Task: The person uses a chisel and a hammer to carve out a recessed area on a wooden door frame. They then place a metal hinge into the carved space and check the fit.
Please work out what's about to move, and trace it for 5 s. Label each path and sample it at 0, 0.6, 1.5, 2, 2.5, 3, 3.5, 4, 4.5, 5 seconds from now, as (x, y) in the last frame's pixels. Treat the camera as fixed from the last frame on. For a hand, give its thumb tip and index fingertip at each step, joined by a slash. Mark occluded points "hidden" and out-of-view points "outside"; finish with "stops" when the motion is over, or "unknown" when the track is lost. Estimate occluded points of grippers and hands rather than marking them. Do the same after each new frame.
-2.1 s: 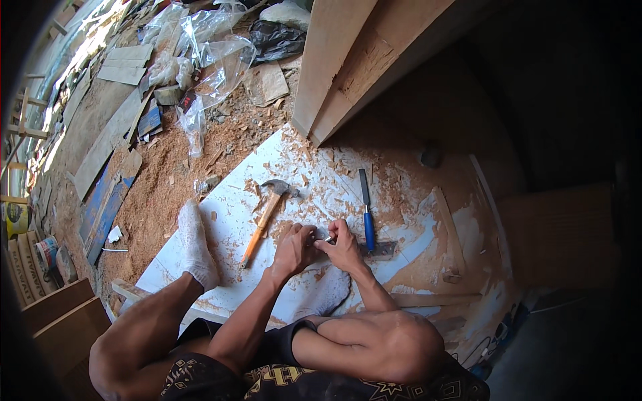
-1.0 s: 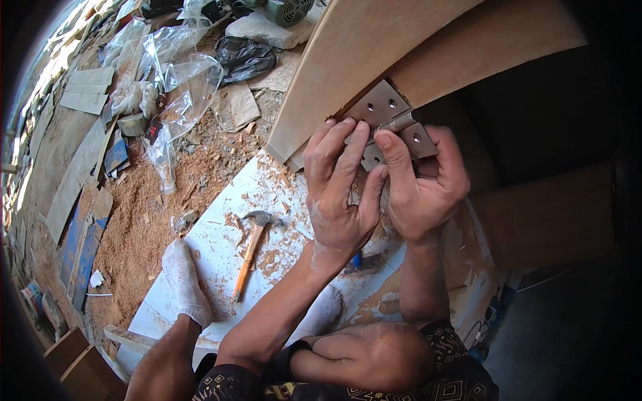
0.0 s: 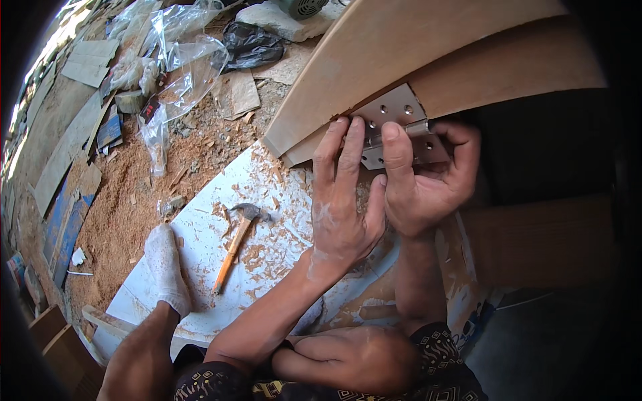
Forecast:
steel butt hinge: (399, 126) (373, 136) (471, 145) (453, 142) (466, 142) (400, 137) (379, 136) (357, 215) (297, 265) (298, 257)
blue-handled chisel: (359, 264) (359, 264) (359, 264) (359, 264) (359, 264) (359, 264) (359, 264) (359, 264) (359, 264) (388, 251)
left hand: (374, 181)/(356, 123) (339, 185)/(340, 139) (354, 160)/(389, 105) (337, 188)/(367, 109) (346, 187)/(374, 106) (329, 194)/(328, 145) (319, 172)/(347, 149) (284, 187)/(293, 166) (376, 166)/(393, 104) (332, 226)/(333, 219)
right hand: (388, 131)/(427, 124) (384, 116)/(426, 122) (371, 118)/(401, 133) (363, 140)/(393, 138) (382, 134)/(405, 144) (380, 130)/(415, 134) (394, 142)/(433, 141) (366, 206)/(378, 197) (292, 242)/(311, 232) (331, 248)/(344, 238)

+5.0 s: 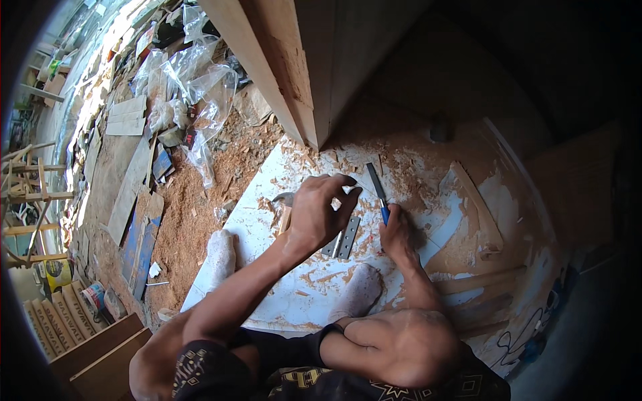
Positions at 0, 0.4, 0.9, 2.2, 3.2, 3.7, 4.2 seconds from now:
blue-handled chisel: (382, 204) (389, 199) (282, 143) (300, 112) (302, 114) (299, 110) (303, 109)
left hand: (352, 194)/(350, 186) (253, 234)/(245, 229) (289, 157)/(308, 172) (292, 122)/(308, 138) (293, 122)/(310, 136) (295, 123)/(308, 135) (297, 115)/(313, 132)
right hand: (382, 223)/(394, 209) (387, 226)/(393, 211) (292, 198)/(296, 171) (278, 147)/(290, 133) (281, 147)/(285, 142) (272, 144)/(286, 129) (276, 143)/(290, 130)

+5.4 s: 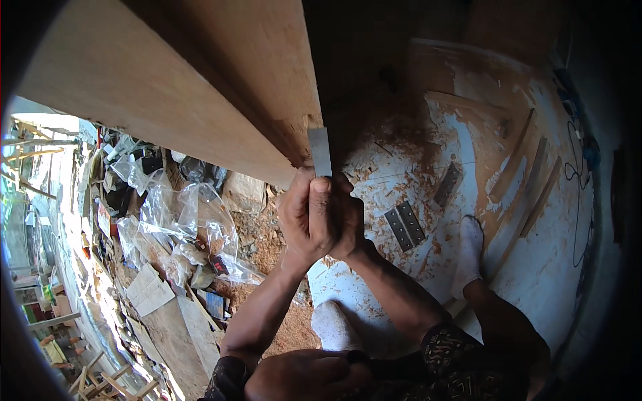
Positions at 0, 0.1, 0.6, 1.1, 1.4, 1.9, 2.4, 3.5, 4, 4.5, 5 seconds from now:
blue-handled chisel: (321, 165) (315, 169) (320, 172) (317, 168) (314, 150) (318, 157) (321, 169) (316, 165) (318, 165) (318, 163) (316, 160)
left hand: (319, 183)/(335, 182) (316, 182)/(333, 180) (320, 186)/(336, 184) (318, 180)/(335, 184) (313, 178)/(333, 177) (316, 178)/(332, 179) (320, 179)/(337, 178) (314, 175)/(330, 178) (319, 175)/(333, 178) (317, 178)/(332, 180) (315, 168)/(331, 169)
right hand: (305, 208)/(305, 187) (301, 209)/(300, 187) (306, 209)/(307, 191) (299, 208)/(302, 188) (298, 198)/(298, 175) (299, 206)/(303, 178) (297, 204)/(299, 181) (299, 206)/(299, 182) (301, 206)/(302, 182) (299, 204)/(300, 179) (300, 196)/(300, 170)

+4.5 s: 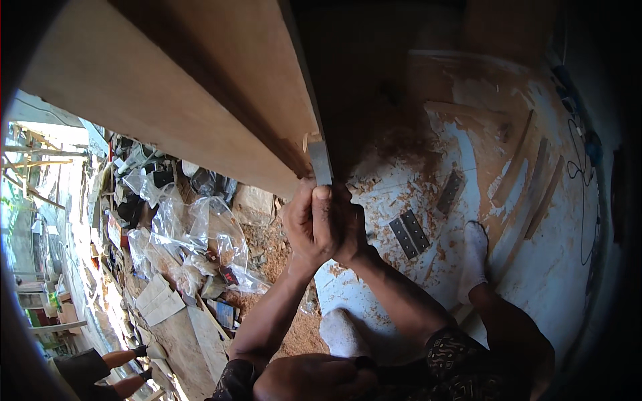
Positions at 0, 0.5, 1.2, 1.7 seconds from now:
right hand: (306, 214)/(306, 191) (307, 206)/(306, 182) (306, 222)/(312, 192) (303, 231)/(305, 197)

